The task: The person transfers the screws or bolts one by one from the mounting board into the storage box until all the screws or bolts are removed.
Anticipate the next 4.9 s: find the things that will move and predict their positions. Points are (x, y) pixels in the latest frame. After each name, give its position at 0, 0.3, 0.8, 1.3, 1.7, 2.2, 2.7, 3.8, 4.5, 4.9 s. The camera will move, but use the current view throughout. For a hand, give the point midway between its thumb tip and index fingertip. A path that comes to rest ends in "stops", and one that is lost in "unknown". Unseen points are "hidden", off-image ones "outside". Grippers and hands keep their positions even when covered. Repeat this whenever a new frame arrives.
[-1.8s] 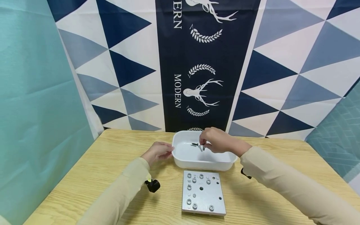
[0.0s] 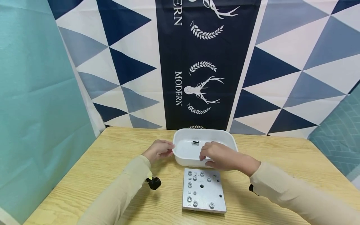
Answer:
silver socket-head bolt: (202, 174) (202, 174) (201, 173) (201, 174) (202, 174) (203, 174) (203, 173) (201, 166) (201, 158) (202, 154)
right hand: (210, 163) (209, 168) (206, 176) (207, 175) (207, 176) (207, 176) (207, 173) (206, 164) (206, 156) (207, 152)

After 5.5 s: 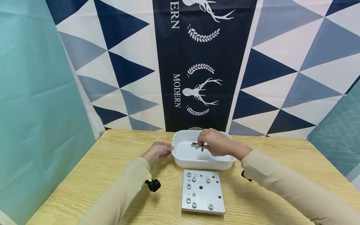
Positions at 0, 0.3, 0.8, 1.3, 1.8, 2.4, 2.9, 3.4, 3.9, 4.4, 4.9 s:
silver socket-head bolt: (202, 149) (199, 143) (196, 136) (196, 131) (169, 143) stops
right hand: (208, 148) (206, 144) (205, 138) (206, 134) (205, 135) (203, 157) (199, 173) (193, 175) stops

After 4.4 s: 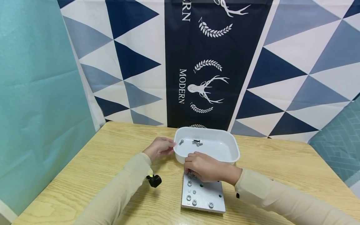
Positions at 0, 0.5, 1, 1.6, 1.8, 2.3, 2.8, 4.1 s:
silver socket-head bolt: (190, 172) (190, 171) (190, 169) (192, 165) (194, 164) (197, 158) (201, 149) (209, 145)
right hand: (193, 173) (194, 171) (194, 169) (196, 166) (198, 163) (201, 157) (206, 148) (211, 144)

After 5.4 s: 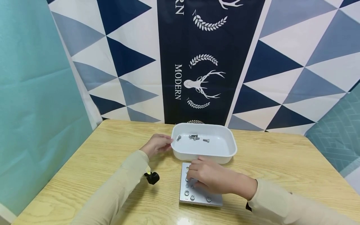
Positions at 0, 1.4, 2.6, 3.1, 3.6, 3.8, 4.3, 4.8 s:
small silver screw: (192, 187) (192, 188) (194, 167) (204, 150) (211, 143) (211, 141) (210, 137) (206, 134)
right hand: (196, 184) (196, 189) (199, 165) (210, 150) (217, 143) (218, 142) (216, 137) (212, 134)

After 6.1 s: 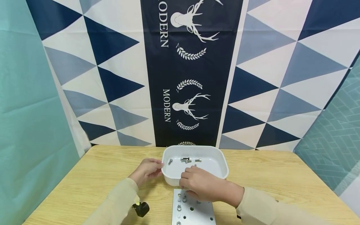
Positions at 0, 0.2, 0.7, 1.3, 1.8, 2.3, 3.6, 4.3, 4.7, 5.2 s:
silver socket-head bolt: (179, 207) (179, 207) (179, 209) (178, 210) (178, 209) (178, 208) (183, 195) (189, 179) (191, 167) (192, 159)
right hand: (189, 191) (187, 202) (183, 212) (182, 212) (182, 211) (181, 209) (186, 192) (195, 178) (197, 166) (197, 158)

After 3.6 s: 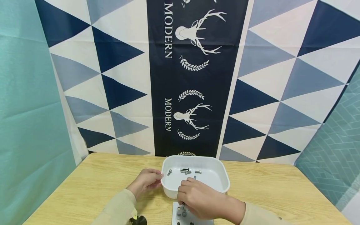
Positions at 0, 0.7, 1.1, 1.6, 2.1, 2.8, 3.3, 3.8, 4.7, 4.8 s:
silver socket-head bolt: (183, 206) (189, 190) (192, 177) (193, 169) (189, 174) stops
right hand: (187, 203) (196, 188) (198, 176) (198, 168) (196, 164) (183, 213) outside outside outside outside

